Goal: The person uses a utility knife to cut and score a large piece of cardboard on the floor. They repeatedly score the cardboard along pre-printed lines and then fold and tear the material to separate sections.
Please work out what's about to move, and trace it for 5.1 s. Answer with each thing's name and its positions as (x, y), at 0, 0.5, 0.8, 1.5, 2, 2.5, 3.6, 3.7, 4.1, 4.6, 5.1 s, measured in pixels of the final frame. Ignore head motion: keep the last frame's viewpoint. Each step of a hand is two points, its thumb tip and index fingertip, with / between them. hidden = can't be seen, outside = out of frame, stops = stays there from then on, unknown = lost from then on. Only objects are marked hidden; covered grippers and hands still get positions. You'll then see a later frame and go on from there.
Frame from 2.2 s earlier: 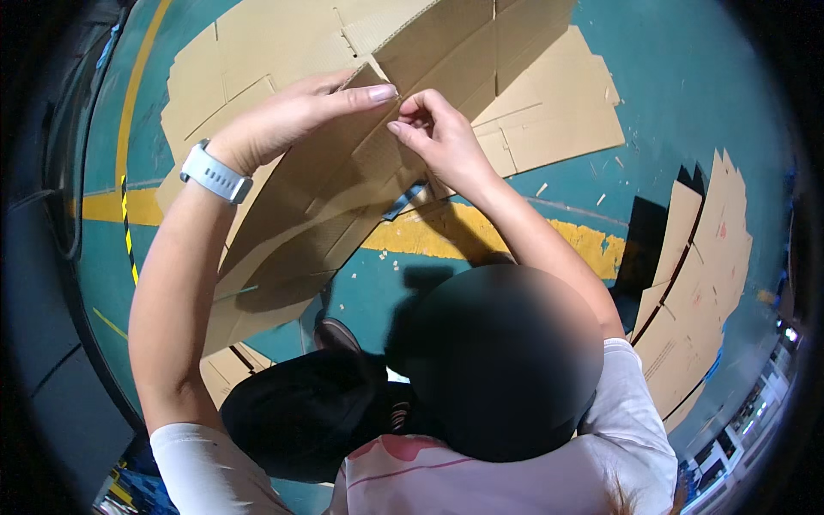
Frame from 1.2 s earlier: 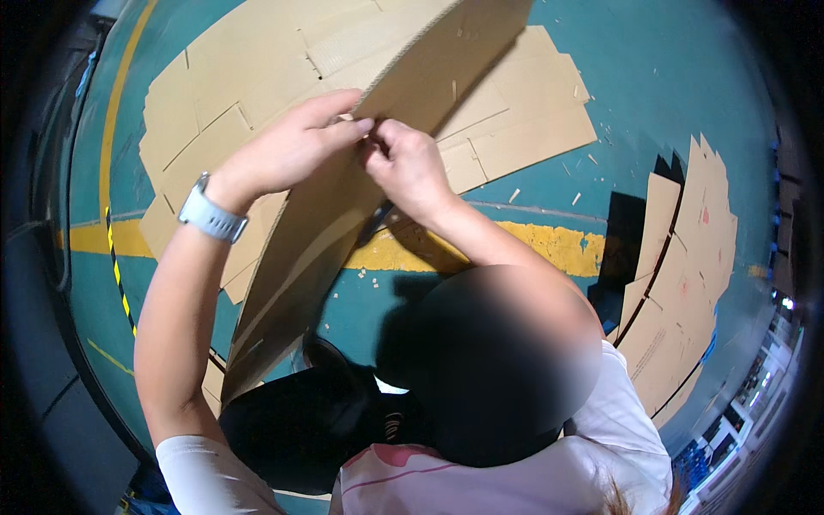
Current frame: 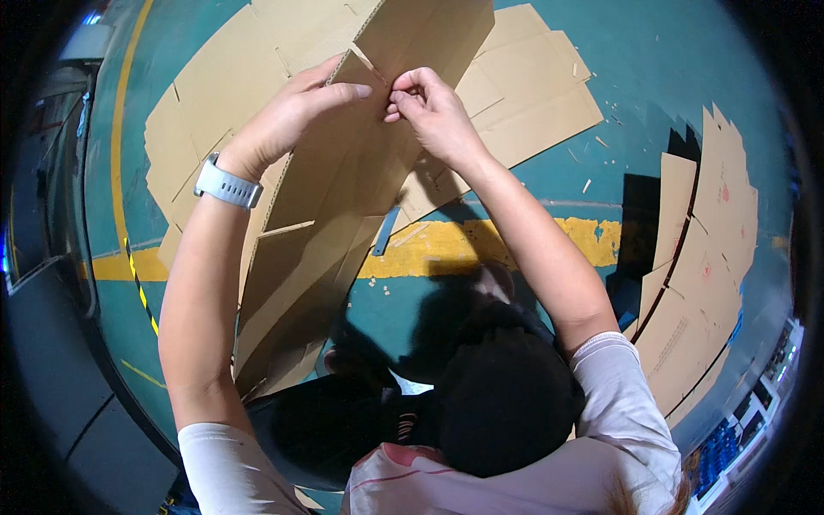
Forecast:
slotted brown cardboard sheet: (354, 167) (356, 170) (363, 165) (356, 181) (246, 87) (278, 38) stops
slotted brown cardboard sheet with red print: (479, 100) (479, 100) (479, 100) (479, 100) (479, 100) (479, 100) (305, 149) (303, 153) (283, 162) (311, 142) (422, 114)
flat metal knife blade: (386, 230) (386, 230) (386, 230) (386, 230) (386, 230) (386, 230) (396, 248) (389, 248) (394, 237) (462, 181) (485, 189)
left hand: (361, 84)/(367, 75) (362, 90)/(369, 76) (372, 81)/(370, 59) (284, 255)/(274, 237) (231, 67)/(229, 60) (305, 128)/(290, 106) (279, 132)/(256, 111) (277, 130)/(253, 109) (258, 134)/(234, 115) (234, 177)/(217, 163) (357, 112)/(317, 102)
right hand: (394, 92)/(395, 90) (395, 89)/(396, 89) (391, 80)/(399, 93) (386, 104)/(395, 102) (388, 240)/(385, 232) (461, 107)/(483, 89) (410, 237)/(407, 235) (409, 237)/(406, 233) (405, 239)/(408, 234) (478, 190)/(480, 186) (485, 206)/(489, 203)

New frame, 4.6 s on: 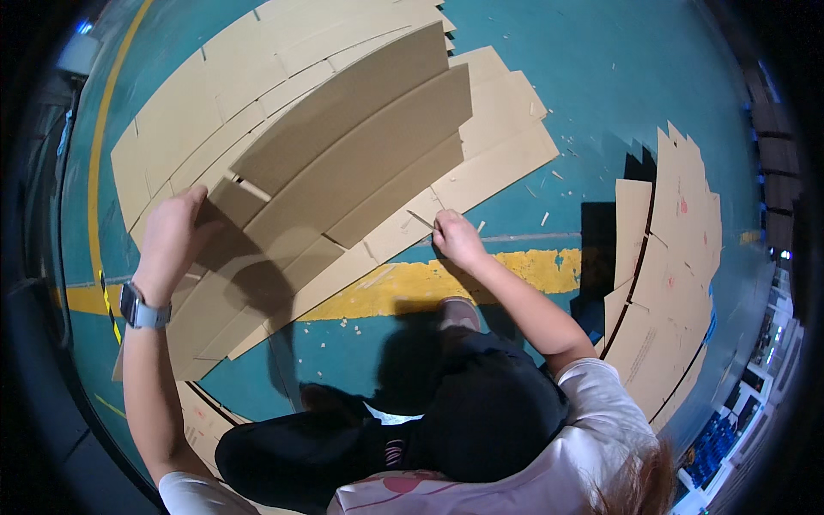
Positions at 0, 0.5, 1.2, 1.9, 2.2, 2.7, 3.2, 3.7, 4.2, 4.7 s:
slotted brown cardboard sheet with red print: (296, 206) (380, 175) (383, 186) (391, 186) (396, 188) (398, 185) stops
flat metal knife blade: (424, 223) (447, 229) (529, 113) (524, 131) (545, 120) (534, 114) (534, 112) (533, 114) (534, 120) (526, 126)
left hand: (212, 223)/(197, 208) (327, 166)/(291, 156) (465, 96)/(455, 78) (474, 100)/(468, 84) (477, 105)/(468, 88) (471, 103)/(466, 95) (474, 104)/(465, 88) (469, 100)/(467, 92) (474, 100)/(471, 92) (478, 103)/(472, 84)
right hand: (440, 230)/(442, 226) (447, 245)/(451, 242) (506, 142)/(516, 126) (507, 163)/(509, 131) (527, 130)/(526, 110) (518, 117)/(516, 102) (521, 115)/(517, 101) (519, 116)/(515, 102) (515, 123)/(514, 108) (505, 132)/(504, 115)

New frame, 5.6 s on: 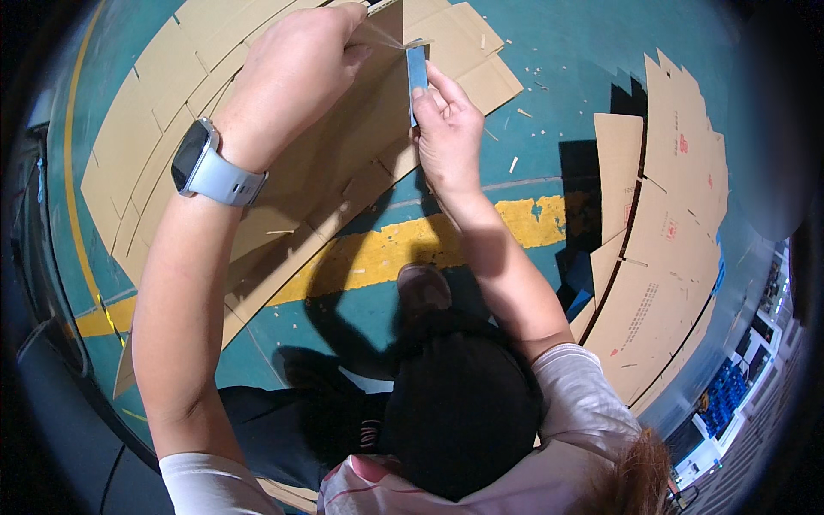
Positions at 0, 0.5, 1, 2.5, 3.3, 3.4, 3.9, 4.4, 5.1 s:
slotted brown cardboard sheet with red print: (313, 157) (315, 157) (252, 191) (231, 203) (235, 201) (238, 202) (227, 201) (212, 218) (220, 222)
flat metal knife blade: (417, 77) (414, 67) (468, 89) (281, 133) (283, 119) (287, 121) (319, 163) (214, 207) (243, 175)
left hand: (364, 49)/(351, 29) (362, 45)/(347, 27) (172, 244)/(160, 239) (223, 126)/(212, 127) (221, 122)/(214, 119) (222, 120)/(214, 118) (211, 116)/(201, 114) (194, 166)/(182, 165) (198, 147)/(195, 154)
right hand: (414, 88)/(418, 65) (412, 80)/(412, 58) (469, 109)/(485, 73) (298, 152)/(271, 124) (300, 133)/(267, 107) (306, 134)/(273, 108) (341, 185)/(313, 156) (246, 225)/(212, 206) (258, 188)/(229, 167)

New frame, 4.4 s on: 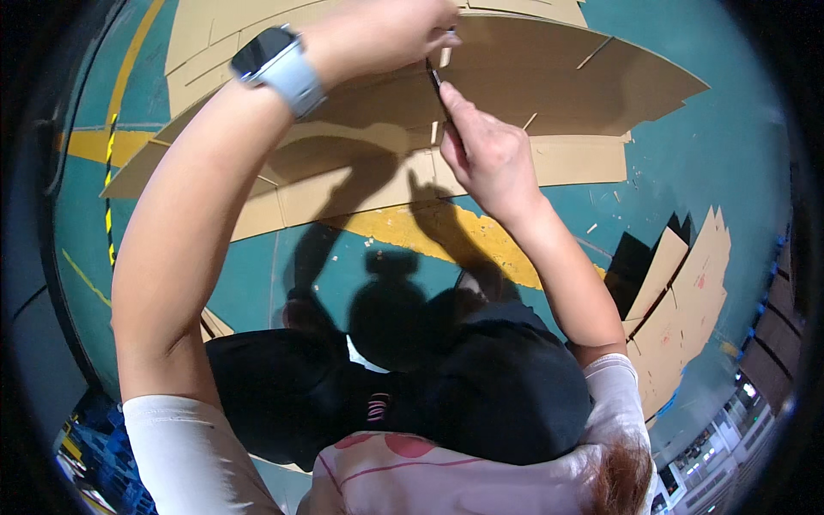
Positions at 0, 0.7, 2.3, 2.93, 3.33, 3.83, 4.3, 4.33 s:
slotted brown cardboard sheet with red print: (412, 97) (415, 106) (398, 123) (352, 127) (352, 132) (363, 135) stops
flat metal knife blade: (439, 90) (475, 90) (443, 179) (366, 121) (367, 121) (385, 135) (388, 127) (389, 127)
left hand: (452, 44)/(427, 32) (476, 37)/(454, 36) (428, 95)/(392, 80) (401, 56)/(388, 49) (408, 58)/(397, 48) (422, 68)/(409, 56) stops
right hand: (449, 129)/(446, 89) (472, 111)/(472, 74) (459, 208)/(449, 174) (376, 161)/(368, 127) (367, 145)/(378, 139) (396, 172)/(388, 139) (399, 157)/(386, 131) (399, 154)/(384, 127)

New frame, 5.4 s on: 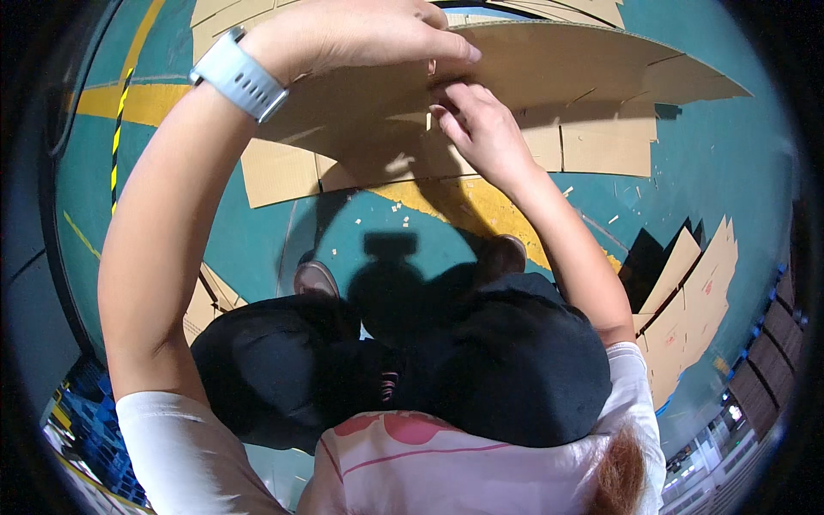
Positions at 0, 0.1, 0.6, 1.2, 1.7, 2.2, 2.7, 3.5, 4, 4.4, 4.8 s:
slotted brown cardboard sheet with red print: (425, 90) (428, 88) (426, 97) (423, 101) (425, 107) (431, 108) (456, 88) (473, 84) (478, 77) (487, 76) (497, 68)
left hand: (466, 58)/(434, 52) (463, 56)/(432, 45) (449, 76)/(467, 43) (460, 65)/(465, 46) (458, 66)/(462, 59) (462, 63)/(469, 58) (296, 123)/(315, 88) (588, 38)/(548, 43) (583, 50)/(547, 31) (534, 48)/(551, 29) (514, 28)/(500, 19)
right hand: (440, 115)/(444, 101) (440, 107)/(442, 91) (440, 108)/(447, 104) (440, 85)/(426, 105) (445, 90)/(429, 102) (435, 85)/(430, 97) (492, 137)/(497, 129) (524, 75)/(541, 74) (546, 53)/(531, 62) (537, 59)/(549, 61) (576, 83)/(582, 86)

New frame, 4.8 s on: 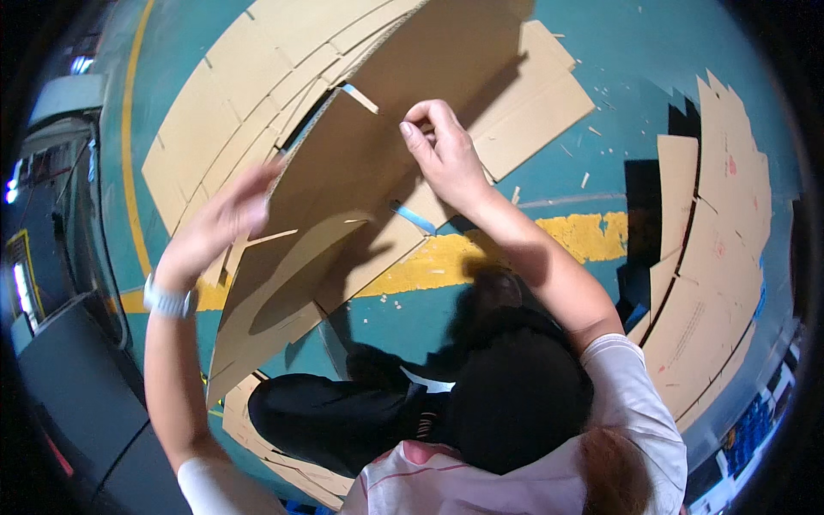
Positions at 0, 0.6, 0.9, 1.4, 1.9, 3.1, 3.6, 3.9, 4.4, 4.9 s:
slotted brown cardboard sheet with red print: (354, 167) (349, 173) (348, 174) (353, 175) (349, 179) (329, 130) (270, 90) (254, 105) stops
slotted brown cardboard sheet: (399, 212) (399, 212) (399, 212) (399, 212) (399, 212) (399, 212) (399, 212) (399, 212) (379, 166) (357, 180)
left hand: (281, 206)/(294, 168) (367, 130)/(372, 118) (364, 140)/(368, 119) (367, 155)/(362, 119) (308, 191)/(307, 171) (298, 219)/(300, 187) (257, 207)/(248, 177) (326, 196)/(295, 166) (323, 180)/(297, 152) (264, 240)/(257, 225)
right hand: (401, 136)/(413, 128) (394, 135)/(407, 115) (391, 135)/(406, 116) (382, 124)/(388, 136) (362, 209)/(383, 204) (454, 139)/(440, 133) (397, 62)/(400, 73) (424, 225)/(428, 208) (429, 220)/(430, 213) (430, 239)/(438, 233)

